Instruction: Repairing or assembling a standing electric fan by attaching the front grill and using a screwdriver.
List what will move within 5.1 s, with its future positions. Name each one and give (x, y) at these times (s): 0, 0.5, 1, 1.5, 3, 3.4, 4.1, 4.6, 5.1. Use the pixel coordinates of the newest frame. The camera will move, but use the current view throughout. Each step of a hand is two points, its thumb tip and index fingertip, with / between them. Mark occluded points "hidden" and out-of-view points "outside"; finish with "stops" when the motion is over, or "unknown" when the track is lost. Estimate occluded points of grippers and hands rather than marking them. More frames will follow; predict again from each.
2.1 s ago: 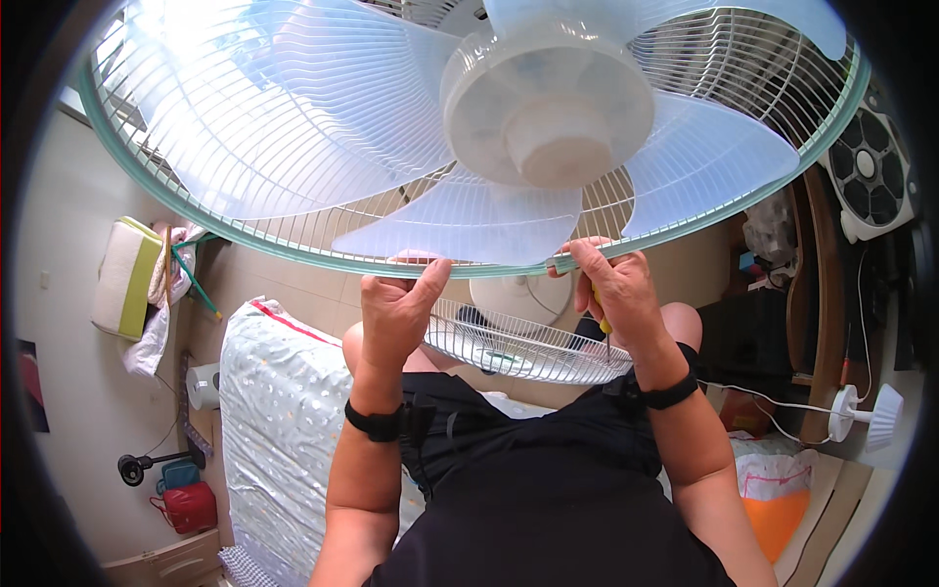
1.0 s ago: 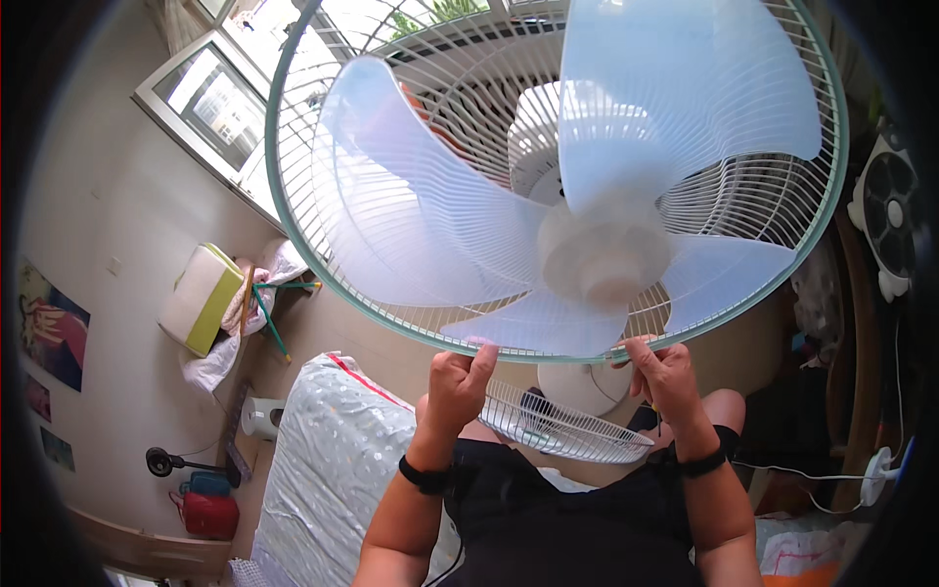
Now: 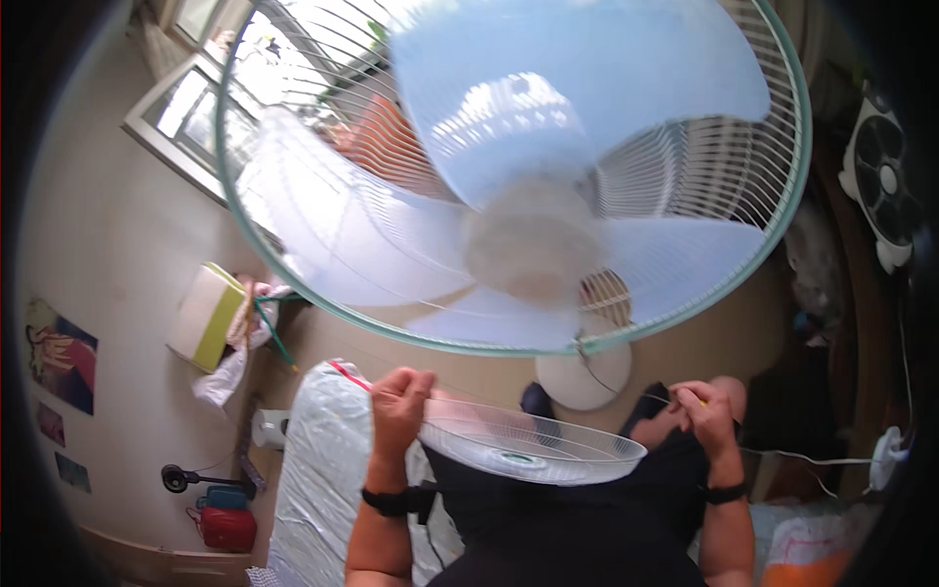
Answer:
white wire fan grill with green badge: (525, 448) (523, 474) (520, 467) (522, 397) (483, 233) (482, 212) (493, 229) (509, 246) (522, 264)
yellow-handled screwdriver: (701, 402) (710, 420) (720, 444) (761, 413) (733, 380) (736, 373) (732, 371) stops
left hand: (427, 372)/(424, 395) (329, 372)/(333, 404) (289, 351)/(318, 331) (343, 423)/(308, 316) (373, 380)/(342, 325) (366, 361)/(344, 309) (356, 355)/(336, 310) (352, 357)/(331, 307) (341, 360)/(321, 312)
right hand: (683, 391)/(672, 392) (695, 431)/(678, 417) (703, 452)/(728, 379) (807, 376)/(805, 297) (775, 310)/(766, 257) (769, 304)/(759, 265) (758, 291)/(755, 288) (762, 297)/(762, 250) (762, 288)/(761, 246)

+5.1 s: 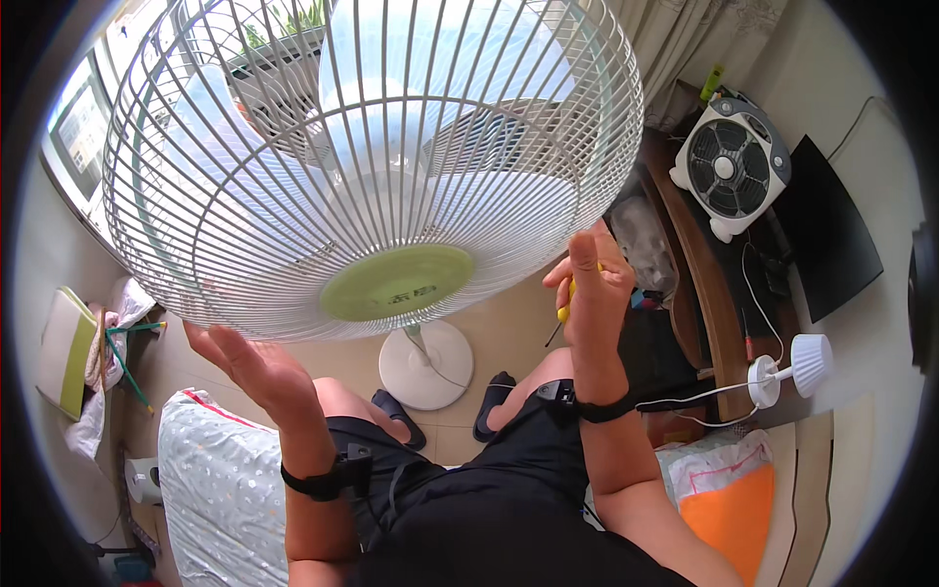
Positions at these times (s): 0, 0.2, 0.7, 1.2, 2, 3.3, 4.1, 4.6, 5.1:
white wire fan grill with green badge: (381, 176) (382, 175) (382, 147) (379, 169) (369, 200) (353, 139) (380, 130) (406, 150) (410, 149)
yellow-handled screwdriver: (565, 308) (564, 306) (563, 305) (559, 305) (561, 308) (571, 297) (573, 284) (581, 282) (579, 266)
left hand: (210, 332)/(186, 297) (209, 329)/(187, 295) (207, 319)/(185, 294) (204, 314)/(185, 291) (208, 311)/(190, 297) (157, 273)/(164, 231) (161, 258)/(158, 212) (143, 248)/(143, 196) (124, 275)/(115, 240)
right hand: (577, 234)/(578, 214) (580, 225)/(567, 214) (571, 219)/(583, 207) (564, 216)/(574, 211) (572, 217)/(580, 216) (582, 212)/(582, 200) (572, 211)/(566, 186) (583, 205)/(564, 190) (588, 203)/(571, 197)

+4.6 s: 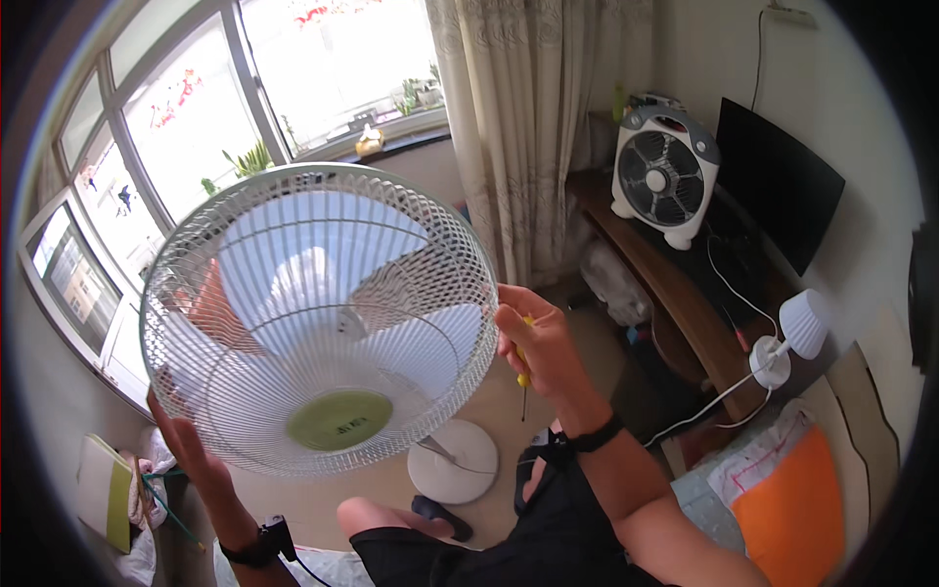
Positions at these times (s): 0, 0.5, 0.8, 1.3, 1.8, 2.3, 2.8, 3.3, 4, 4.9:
white wire fan grill with green badge: (323, 338) (329, 331) (322, 340) (342, 393) (352, 403) (355, 395) (384, 387) stops
yellow-handled screwdriver: (522, 373) (517, 359) (511, 356) (521, 365) (512, 380) (516, 388) (494, 388) (485, 388) stops
left hand: (173, 420)/(160, 376) (161, 438)/(145, 409) (156, 458)/(155, 431) (219, 466)/(223, 428) (221, 458)/(232, 418) (303, 469)/(314, 442) (433, 446)/(432, 432) (385, 444)/(395, 430) (375, 449)/(386, 436) (378, 448)/(377, 427)
right hand: (498, 310)/(487, 295) (506, 303)/(494, 300) (509, 301)/(490, 299) (524, 302)/(508, 290) (518, 315)/(501, 312) (519, 341)/(502, 334) (517, 356)/(510, 346) (503, 360)/(497, 353) (485, 364)/(478, 359) (480, 368)/(471, 368)

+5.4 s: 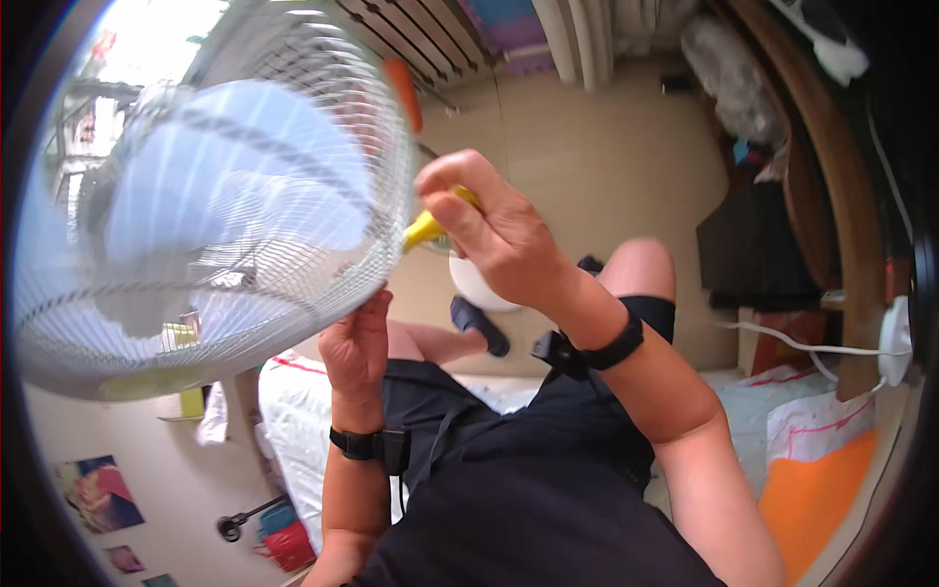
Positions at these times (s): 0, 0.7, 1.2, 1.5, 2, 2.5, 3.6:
yellow-handled screwdriver: (431, 223) (461, 238) (468, 235) (480, 222) (451, 242) stops
left hand: (343, 303)/(350, 270) (381, 298)/(377, 279) (381, 298)/(376, 273) (376, 296)/(379, 281) (378, 292)/(380, 281) (357, 293)/(356, 278) (365, 288)/(362, 262)
right hand: (439, 208)/(432, 192) (471, 234)/(503, 261) (487, 234)/(520, 252) (492, 216)/(505, 211) (469, 231)/(496, 266) (468, 231)/(489, 259) (462, 224)/(492, 266)

